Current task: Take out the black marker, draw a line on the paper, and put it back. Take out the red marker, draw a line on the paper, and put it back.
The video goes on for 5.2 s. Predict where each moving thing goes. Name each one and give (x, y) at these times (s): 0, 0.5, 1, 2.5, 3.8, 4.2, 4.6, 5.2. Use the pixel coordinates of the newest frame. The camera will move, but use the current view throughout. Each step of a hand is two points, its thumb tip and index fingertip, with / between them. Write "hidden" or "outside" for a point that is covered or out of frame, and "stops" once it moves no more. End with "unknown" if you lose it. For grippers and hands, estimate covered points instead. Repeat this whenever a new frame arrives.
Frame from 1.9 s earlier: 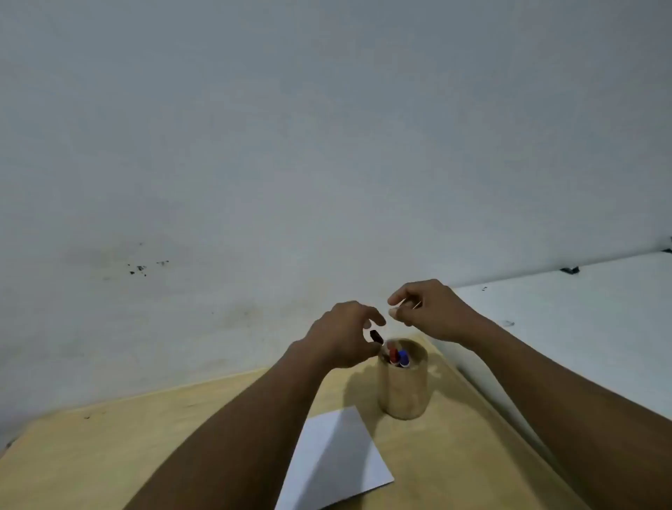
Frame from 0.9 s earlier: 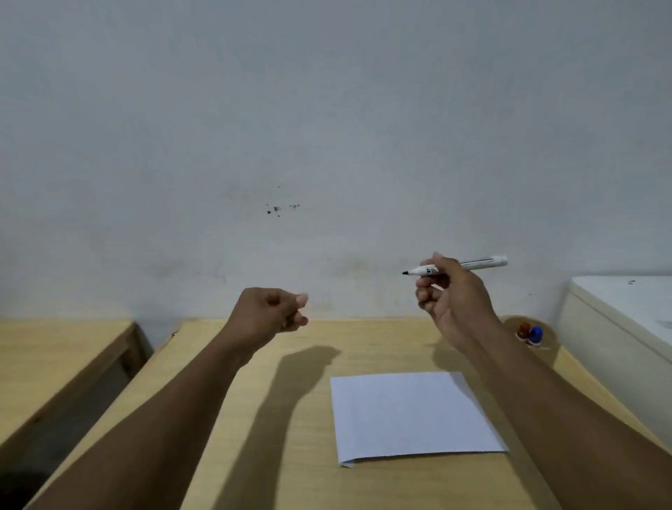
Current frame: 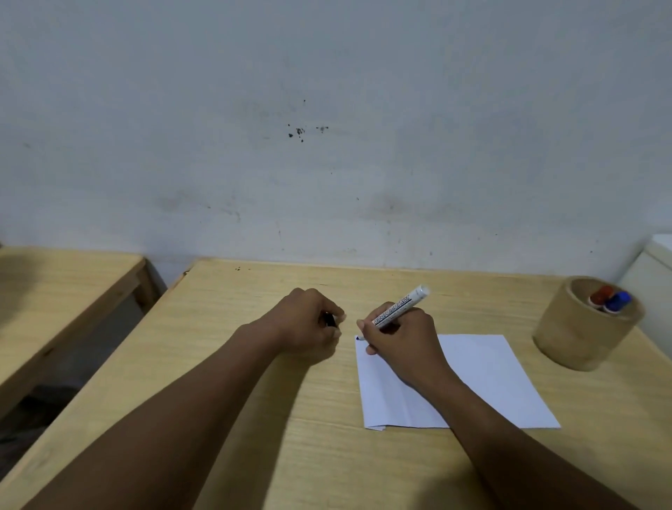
black marker: (396, 310) (429, 292) (486, 259) (583, 267) (589, 292) stops
red marker: (601, 298) (601, 298) (601, 298) (601, 298) (453, 235) (428, 273) (407, 303) (408, 315)
black marker cap: (329, 320) (339, 328) (407, 242) hidden (591, 287) stops
red marker cap: (603, 294) (603, 294) (603, 294) (603, 294) (399, 231) (323, 317) (334, 330) hidden
left hand: (336, 328)/(342, 317) (350, 337)/(348, 325) (403, 243)/(405, 243) (586, 242)/(576, 241) (395, 224)/(393, 247) (324, 319)/(316, 324) (351, 352)/(339, 319) (376, 376)/(366, 331)
right hand: (362, 322)/(368, 330) (397, 285)/(397, 299) (461, 251)/(455, 258) (656, 242)/(648, 253) (435, 225)/(430, 238) (409, 274)/(397, 278) (383, 309)/(381, 314) (378, 316)/(382, 323)

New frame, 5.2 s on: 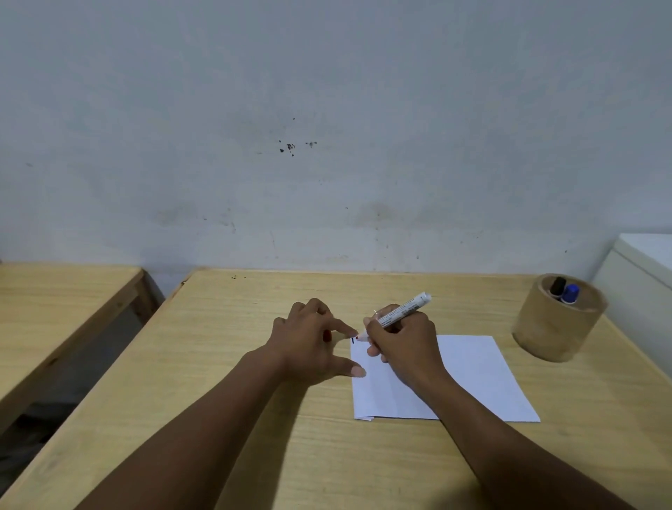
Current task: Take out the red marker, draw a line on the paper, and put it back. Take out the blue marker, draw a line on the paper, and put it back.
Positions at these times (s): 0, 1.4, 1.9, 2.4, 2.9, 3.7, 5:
red marker: (396, 315) (495, 240) (538, 219) (585, 248) (568, 267) hidden (544, 271)
blue marker: (569, 294) (569, 294) (569, 294) (569, 294) (569, 294) (580, 285) (413, 297)
red marker cap: hidden (424, 227) (478, 214) hidden hidden hidden (540, 259)
blue marker cap: (570, 292) (570, 292) (570, 292) (570, 292) (570, 292) (579, 277) (329, 327)
left hand: (367, 374)/(358, 332) (427, 218)/(425, 230) (479, 206)/(471, 219) (562, 223)/(543, 225) (569, 251)/(551, 248) (579, 279)/(572, 276) (334, 332)/(321, 335)
right hand: (369, 317)/(372, 325) (458, 233)/(451, 237) (494, 208)/(485, 233) (615, 251)/(604, 264) (588, 266)/(580, 276) (595, 268)/(593, 274) (379, 308)/(385, 314)

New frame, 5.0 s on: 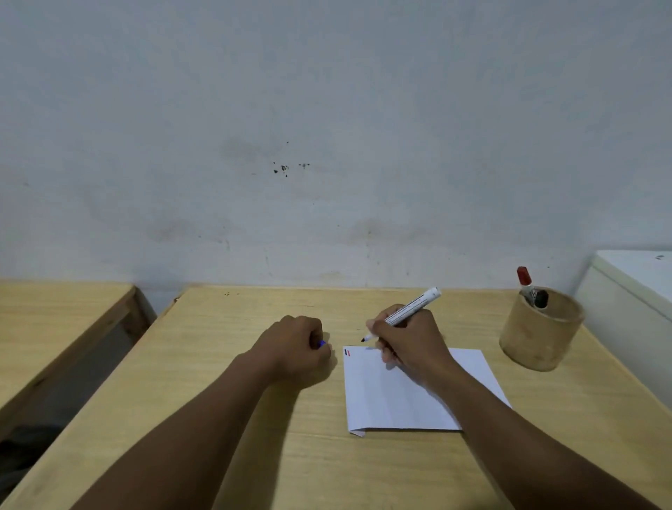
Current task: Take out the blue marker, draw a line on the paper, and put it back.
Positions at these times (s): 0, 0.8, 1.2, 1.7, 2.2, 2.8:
blue marker: (403, 313) (391, 333) (440, 287) (510, 258) (528, 248) (543, 287)
blue marker cap: (321, 343) (323, 350) (326, 307) (441, 252) (473, 243) (535, 259)
left hand: (326, 349)/(313, 352) (341, 370)/(327, 344) (336, 314)/(333, 315) (442, 250)/(442, 256) (477, 239)/(475, 245) (550, 267)/(538, 264)
right hand: (371, 324)/(376, 330) (360, 348)/(363, 351) (404, 284)/(407, 285) (481, 247)/(477, 254) (498, 232)/(488, 248) (590, 270)/(582, 284)

